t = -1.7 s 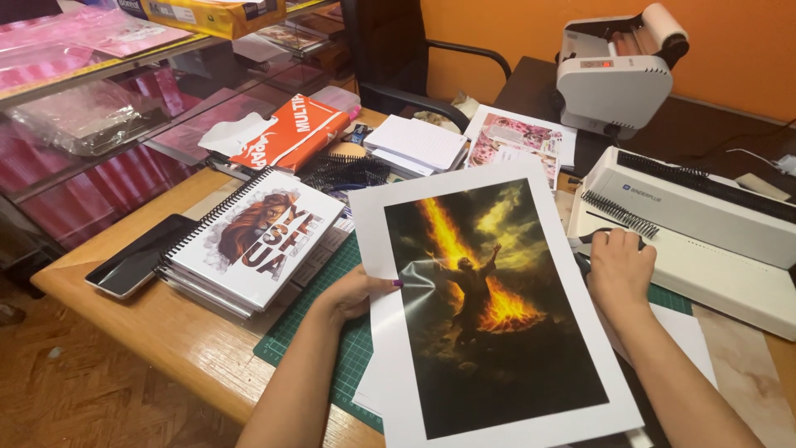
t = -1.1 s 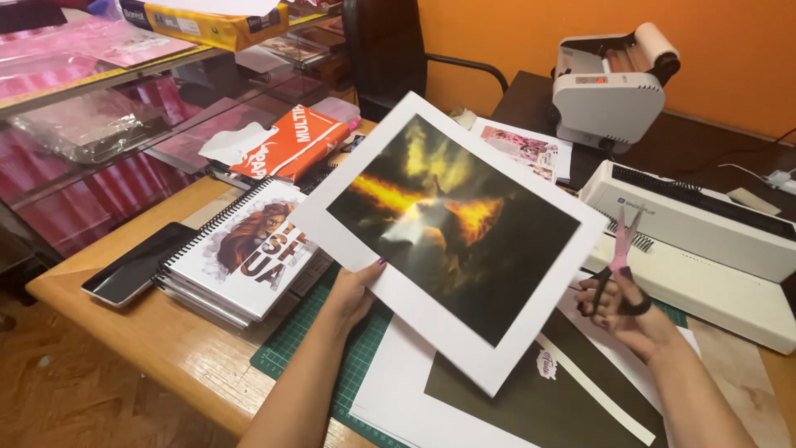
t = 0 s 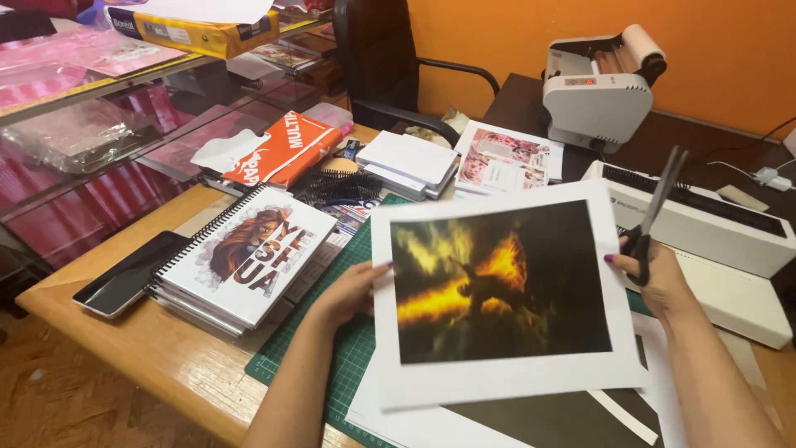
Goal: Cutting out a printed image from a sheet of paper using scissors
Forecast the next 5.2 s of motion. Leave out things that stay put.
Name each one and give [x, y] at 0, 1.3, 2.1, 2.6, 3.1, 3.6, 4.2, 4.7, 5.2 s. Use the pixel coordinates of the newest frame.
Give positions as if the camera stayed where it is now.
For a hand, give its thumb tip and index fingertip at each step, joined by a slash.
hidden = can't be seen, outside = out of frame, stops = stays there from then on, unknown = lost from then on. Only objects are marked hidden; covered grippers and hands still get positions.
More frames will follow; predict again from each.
printed sheet with fiery figure: [500, 284] [462, 218] [371, 139] [377, 134] [376, 133] [373, 129] [404, 137] [428, 145] [456, 250]
black-handled scissors: [645, 228] [623, 224] [499, 299] [492, 290] [487, 291] [490, 291] [504, 285] [536, 284] [587, 309]
left hand: [389, 265]/[396, 272] [366, 262]/[368, 254] [340, 247]/[331, 244] [344, 248]/[341, 247] [340, 248]/[331, 246] [341, 248]/[332, 244] [360, 252]/[356, 259] [385, 262]/[383, 251] [386, 254]/[408, 261]
right hand: [606, 258]/[619, 247] [593, 245]/[600, 241] [490, 324]/[492, 338] [479, 312]/[479, 327] [473, 314]/[481, 335] [472, 314]/[488, 333] [478, 307]/[493, 325] [513, 305]/[517, 314] [581, 342]/[607, 349]

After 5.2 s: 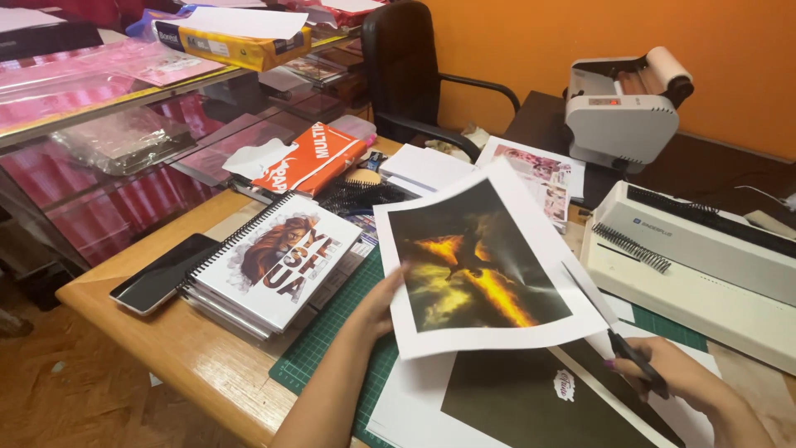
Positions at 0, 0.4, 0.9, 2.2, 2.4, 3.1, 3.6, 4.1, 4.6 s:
printed sheet with fiery figure: [479, 264] [471, 244] [470, 250] [464, 257] [464, 259] [468, 272] [467, 268] [471, 278] [474, 281]
black-handled scissors: [612, 330] [618, 323] [619, 322] [617, 314] [617, 317] [610, 317] [610, 314] [590, 290] [581, 287]
left hand: [409, 265]/[431, 273] [412, 284]/[410, 267] [410, 280]/[405, 267] [406, 294]/[406, 279] [406, 295]/[402, 282] [405, 304]/[406, 291] [403, 303]/[401, 289] [404, 309]/[409, 292] [406, 313]/[410, 295]
right hand: [604, 364]/[632, 372] [610, 360]/[632, 369] [612, 355]/[633, 366] [608, 341]/[633, 348] [606, 342]/[633, 349] [619, 364]/[614, 363] [625, 344]/[619, 352] [615, 349]/[598, 357] [596, 344]/[585, 349]

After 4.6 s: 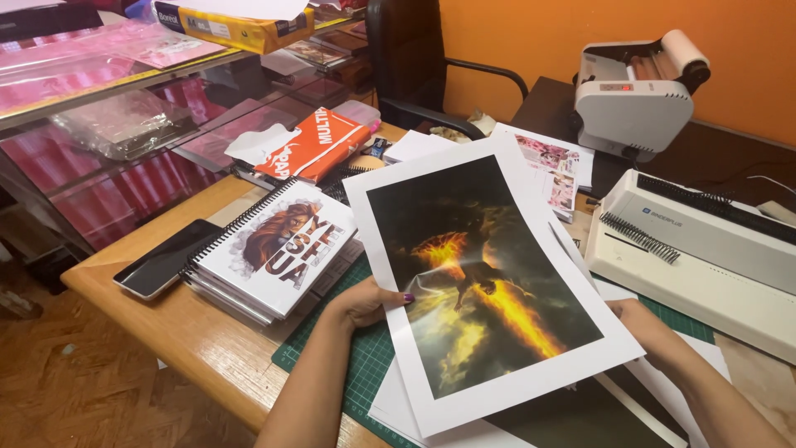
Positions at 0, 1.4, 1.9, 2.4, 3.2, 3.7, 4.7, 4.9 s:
printed sheet with fiery figure: [480, 270] [493, 293] [494, 295] [496, 316] [497, 337] [496, 344] [504, 334] [505, 334]
black-handled scissors: [588, 276] [584, 267] [581, 266] [586, 277] [592, 309] [592, 308] [589, 256] [577, 243]
left hand: [411, 301]/[415, 283] [412, 315]/[424, 295] [413, 318]/[422, 301] [411, 312]/[421, 298] [412, 289]/[414, 276] [409, 302]/[416, 278] [410, 298]/[423, 277] [414, 297]/[420, 275]
right hand: [602, 333]/[591, 339] [590, 312]/[573, 317] [594, 316]/[569, 315] [590, 321]/[575, 319] [580, 328]/[582, 338] [591, 339]/[586, 343] [596, 301]/[589, 307] [591, 302]/[586, 304]

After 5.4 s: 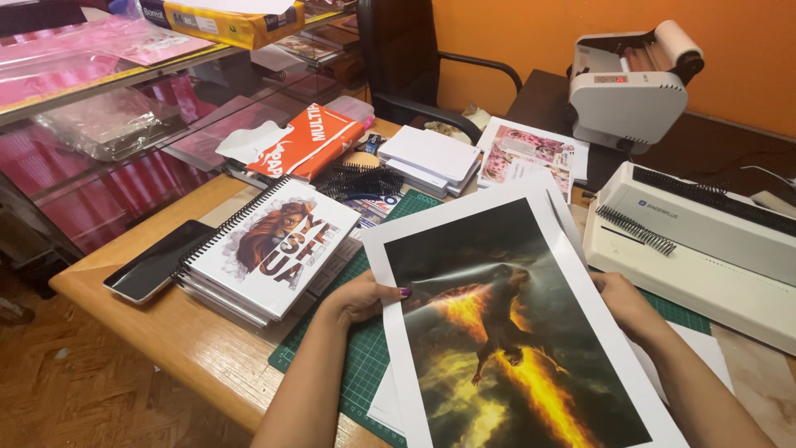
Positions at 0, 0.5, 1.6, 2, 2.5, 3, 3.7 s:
printed sheet with fiery figure: [500, 324] [500, 326] [493, 315] [491, 289] [480, 302] [486, 309] [488, 322]
black-handled scissors: [575, 246] [573, 246] [582, 266] [620, 276] [616, 287] [621, 290] [617, 295]
left hand: [406, 296]/[416, 275] [409, 294]/[410, 275] [402, 286]/[403, 266] [399, 276]/[400, 267] [390, 252]/[402, 263] [403, 271]/[404, 258] [393, 288]/[388, 271]
right hand: [591, 304]/[570, 299] [575, 302]/[567, 298] [573, 297]/[574, 305] [607, 295]/[587, 293] [598, 321]/[600, 315] [613, 325]/[609, 320] [610, 329]/[609, 325]

